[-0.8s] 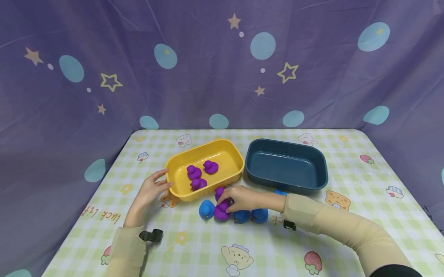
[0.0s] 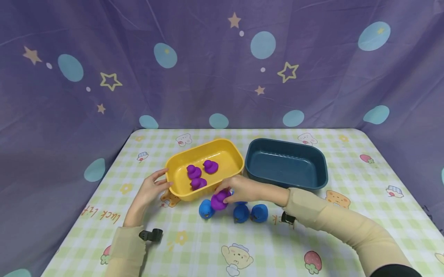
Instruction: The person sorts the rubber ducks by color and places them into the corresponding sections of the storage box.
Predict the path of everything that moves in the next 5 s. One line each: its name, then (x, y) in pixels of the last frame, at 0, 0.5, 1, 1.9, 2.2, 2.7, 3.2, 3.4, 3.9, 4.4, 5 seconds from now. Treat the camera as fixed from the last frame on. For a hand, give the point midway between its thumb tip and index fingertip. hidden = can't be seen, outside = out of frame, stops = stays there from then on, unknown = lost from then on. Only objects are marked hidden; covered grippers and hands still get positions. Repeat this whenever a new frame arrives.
purple rubber duck: (219, 202) (216, 192) (213, 182) (215, 171) (215, 172) (216, 174) stops
right hand: (214, 199) (210, 190) (209, 179) (209, 169) (209, 169) (209, 171) (209, 172) (209, 173) (210, 174) (210, 174) (209, 170)

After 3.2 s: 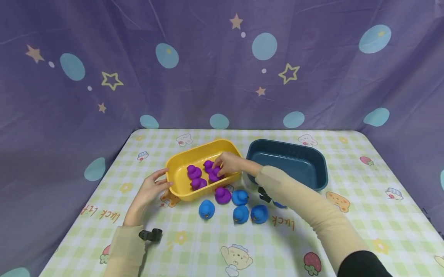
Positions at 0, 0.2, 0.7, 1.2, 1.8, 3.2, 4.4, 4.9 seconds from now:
right hand: (210, 173) (210, 173) (210, 175) (210, 174) (209, 170) (213, 185) (215, 194) (214, 195)

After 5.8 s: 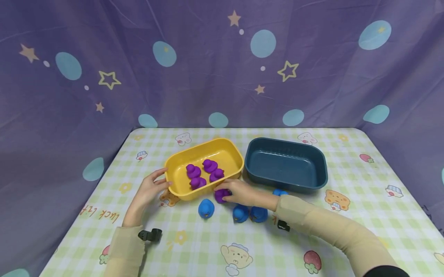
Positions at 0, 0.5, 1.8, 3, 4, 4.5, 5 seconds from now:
purple rubber duck: (222, 195) (222, 197) (220, 193) (222, 164) (227, 161) stops
right hand: (213, 195) (213, 197) (212, 192) (213, 163) (218, 160) stops

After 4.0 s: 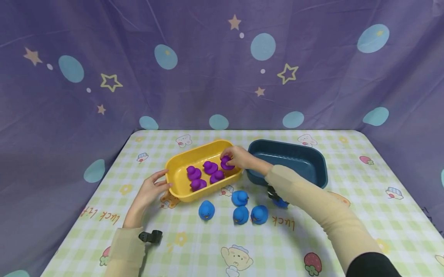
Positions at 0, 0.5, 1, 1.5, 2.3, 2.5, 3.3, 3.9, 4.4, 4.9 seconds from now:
right hand: (218, 161) (219, 162) (219, 163) (219, 164) (221, 161) (224, 162) (266, 164) (299, 164) (318, 163) (323, 165)

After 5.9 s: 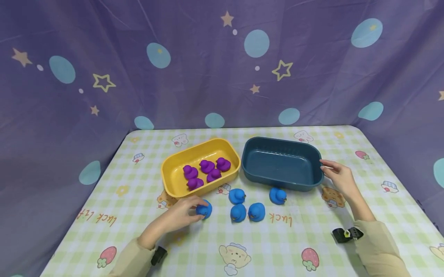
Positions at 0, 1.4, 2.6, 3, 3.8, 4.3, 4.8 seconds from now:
blue rubber duck: (204, 209) (206, 210) (228, 192) (236, 185) (252, 166) (258, 159) (260, 156)
left hand: (201, 212) (204, 213) (225, 196) (234, 187) (251, 166) (257, 159) (260, 156)

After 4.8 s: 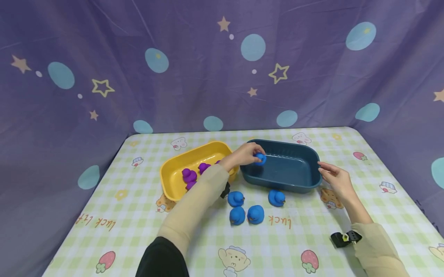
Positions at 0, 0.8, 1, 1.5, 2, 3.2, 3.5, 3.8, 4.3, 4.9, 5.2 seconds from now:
left hand: (258, 158) (259, 158) (259, 158) (258, 159) (258, 157) (248, 176) (243, 182) (238, 187) (236, 194) (237, 197) (238, 198)

